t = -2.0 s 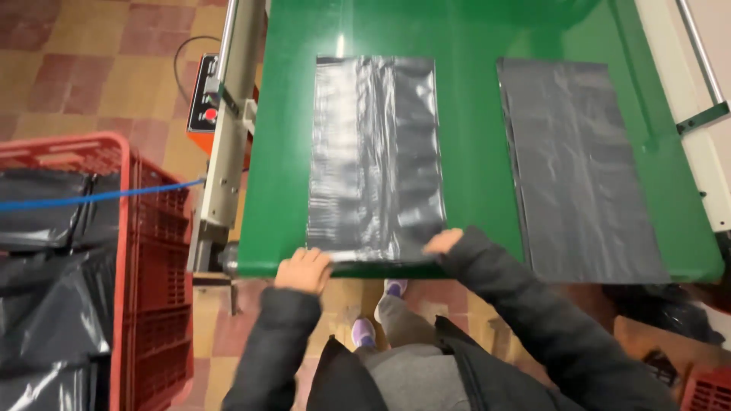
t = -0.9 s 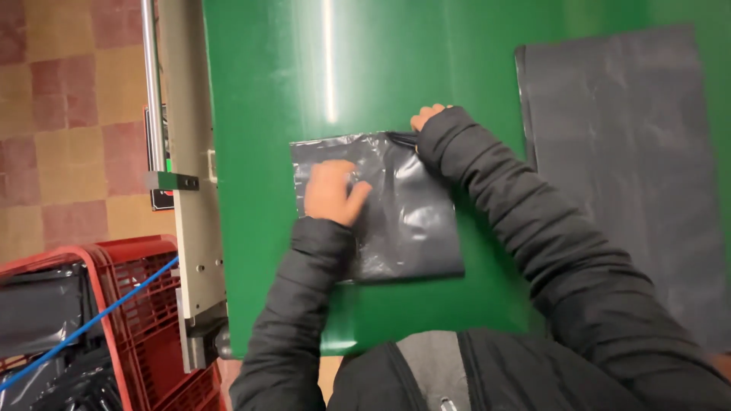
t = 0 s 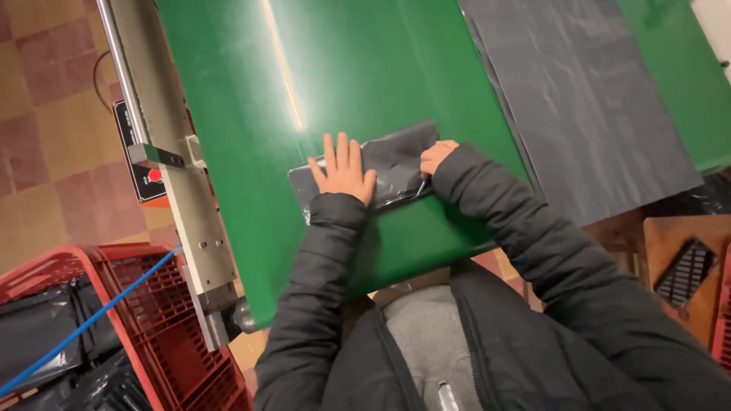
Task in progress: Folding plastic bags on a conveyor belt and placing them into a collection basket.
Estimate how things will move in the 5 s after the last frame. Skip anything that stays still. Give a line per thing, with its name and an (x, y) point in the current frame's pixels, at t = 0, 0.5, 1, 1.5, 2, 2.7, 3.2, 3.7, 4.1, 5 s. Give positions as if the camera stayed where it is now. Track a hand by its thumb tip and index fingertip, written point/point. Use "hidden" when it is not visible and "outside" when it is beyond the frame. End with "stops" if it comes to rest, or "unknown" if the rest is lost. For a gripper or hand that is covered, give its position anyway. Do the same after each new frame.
glossy black plastic bag: (375, 171) (365, 175) (396, 190) (405, 186) stops
dark grey plastic bag: (577, 97) (577, 97) (577, 97) (577, 97) (551, 81) (513, 99) (521, 100) (537, 111) (545, 127) (553, 124)
left hand: (368, 175)/(346, 144) (359, 225)/(333, 178) (357, 191)/(368, 211) (442, 211)/(431, 178) (579, 207)/(583, 197) (473, 49)/(462, 40) (533, 58)/(526, 58) (517, 132)/(489, 109) (554, 170)/(542, 169) (548, 140)/(532, 131)
right hand: (428, 179)/(428, 178) (398, 159)/(411, 118) (407, 223)/(401, 215) (522, 240)/(528, 206) (644, 193)/(640, 178) (573, 6)/outside (562, 20)/(565, 5) (613, 111)/(610, 107) (558, 172)/(542, 153) (560, 127)/(553, 112)

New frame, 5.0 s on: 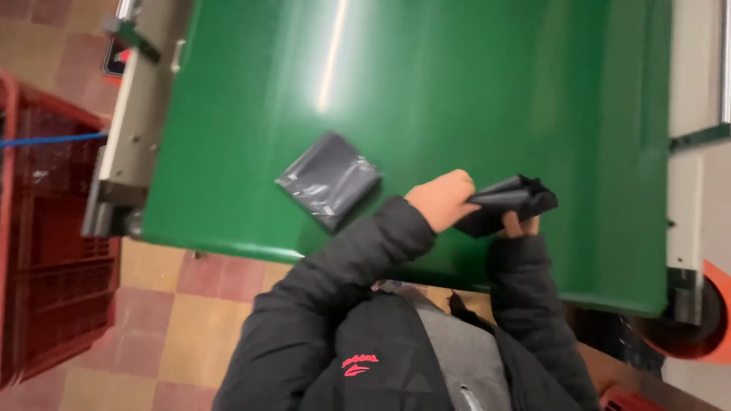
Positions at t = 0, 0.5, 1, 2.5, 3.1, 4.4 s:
glossy black plastic bag: (329, 180) (344, 196) (359, 210) outside hidden hidden
dark grey plastic bag: (505, 205) (360, 184) (374, 203) outside hidden hidden
glossy black plastic bag: hidden hidden outside outside outside (244, 138)
left hand: (472, 208)/(464, 194) (338, 169)/(319, 150) (360, 186)/(358, 171) (500, 388)/(483, 383) (313, 323)/(295, 310) (204, 236)/(209, 223)
right hand: (506, 210)/(509, 195) (363, 196)/(382, 167) (372, 204)/(398, 152) outside (386, 286)/(394, 269) (350, 256)/(345, 247)

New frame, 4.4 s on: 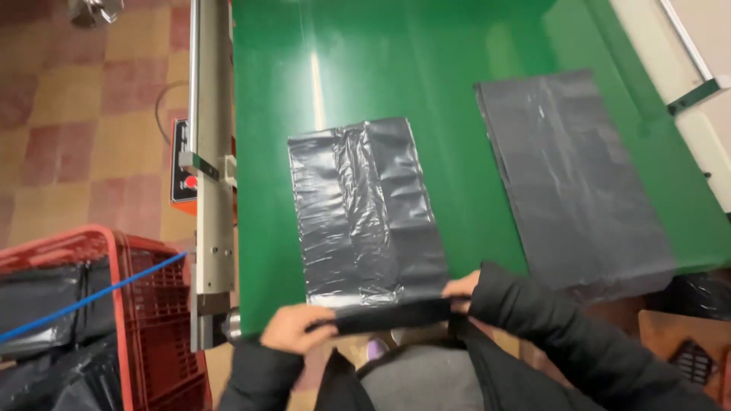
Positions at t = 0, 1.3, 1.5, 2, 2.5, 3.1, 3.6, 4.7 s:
glossy black plastic bag: (365, 223) (354, 182) (349, 197) (360, 204) (357, 213) (387, 231) stops
dark grey plastic bag: (571, 183) (571, 183) (571, 183) (571, 183) (571, 183) (571, 183) (571, 183) (599, 145)
left hand: (330, 322)/(329, 309) (303, 170)/(344, 173) (270, 190)/(313, 189) (373, 208)/(365, 179) (327, 257)/(324, 242) (359, 231)/(345, 232) (519, 291)/(545, 273) (492, 140)/(474, 132)
right hand: (452, 301)/(444, 294) (386, 148)/(383, 142) (402, 206)/(398, 205) (347, 208)/(348, 182) (372, 238)/(370, 206) (397, 266)/(398, 263) (513, 313)/(504, 305) (572, 132)/(577, 106)

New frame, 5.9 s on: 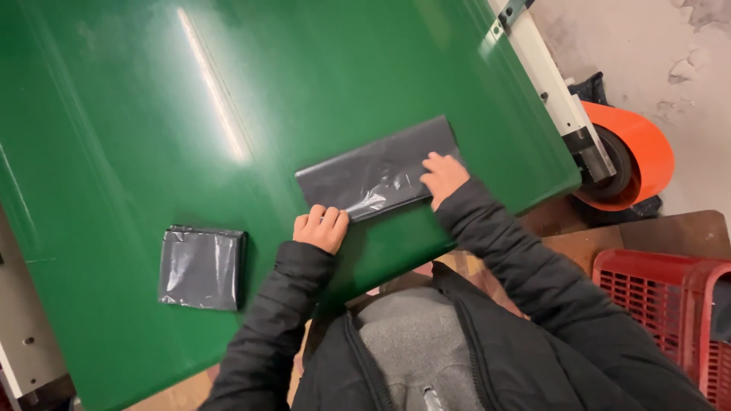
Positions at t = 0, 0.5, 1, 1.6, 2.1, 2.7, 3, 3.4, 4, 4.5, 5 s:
glossy black plastic bag: (202, 268) (202, 268) (202, 268) (225, 266) (213, 285) (511, 290) (702, 397) (602, 356) hidden hidden hidden
dark grey plastic bag: (377, 171) (404, 178) (430, 184) (235, 247) (229, 267) (514, 284) (714, 398) (607, 356) hidden hidden hidden
glossy black plastic bag: hidden hidden hidden hidden outside outside outside outside outside outside (173, 191)
left hand: (341, 223)/(340, 211) (365, 161)/(374, 180) (392, 192)/(384, 183) (199, 247)/(176, 245) (211, 254)/(191, 244) (436, 333)/(432, 318) (481, 323)/(483, 306) (502, 330)/(507, 310) (393, 347)/(379, 349) (218, 385)/(184, 372) (183, 364)/(143, 335)
right hand: (428, 194)/(421, 184) (423, 218)/(418, 207) (444, 198)/(435, 184) (256, 240)/(264, 205) (227, 261)/(197, 211) (564, 317)/(573, 317) outside (611, 389)/(610, 400) (610, 325)/(618, 326) (262, 352)/(244, 320) (244, 335)/(216, 296)

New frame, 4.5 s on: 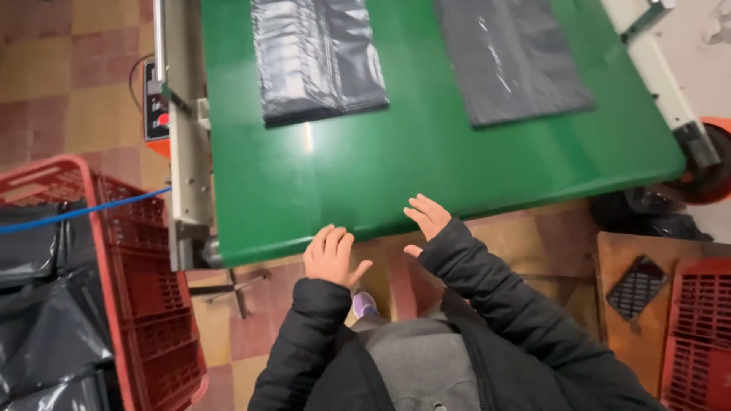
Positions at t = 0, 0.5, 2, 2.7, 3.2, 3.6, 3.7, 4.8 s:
glossy black plastic bag: (318, 55) (319, 123) (334, 123) (335, 111) (327, 139) (333, 144) (325, 146) (360, 159)
left hand: (368, 262)/(351, 237) (325, 250)/(308, 210) (270, 122)/(264, 126) (338, 111)/(339, 104) (274, 141)/(261, 133) (335, 170)/(309, 135) (324, 183)/(302, 144) (336, 140)/(322, 148)
right hand: (407, 248)/(409, 209) (384, 238)/(378, 193) (356, 65)/(356, 60) (353, 68)/(347, 56) (376, 156)/(370, 143) (344, 152)/(344, 115) (354, 143)/(356, 105) (407, 178)/(397, 181)

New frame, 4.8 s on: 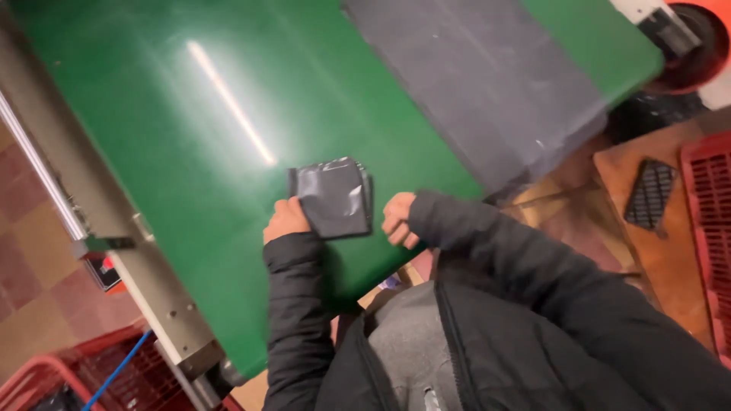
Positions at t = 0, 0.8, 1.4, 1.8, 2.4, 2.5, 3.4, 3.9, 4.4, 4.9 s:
glossy black plastic bag: (332, 199) (335, 202) (335, 202) (335, 202) (335, 202) (335, 202) (335, 202) (352, 197) (351, 195) (533, 179)
dark grey plastic bag: (480, 74) (463, 93) (447, 115) (453, 110) (457, 113) (456, 116) (505, 120) (357, 180) (361, 187) (430, 185)
left hand: (298, 197)/(289, 210) (519, 155)/(519, 154) (387, 59)/(371, 62) (397, 77)/(418, 75) (453, 144)/(443, 130) (449, 153)/(445, 148) (493, 96)/(478, 95) (322, 193)/(307, 194) (328, 188)/(317, 188) (497, 182)/(500, 164)
right hand: (389, 197)/(379, 203) (621, 111)/(636, 68) (469, 10)/outside (484, 12)/(479, 3) (527, 104)/(522, 97) (504, 132)/(496, 124) (522, 132)/(513, 129) (377, 185)/(368, 157) (367, 196)/(363, 146) (550, 185)/(599, 120)

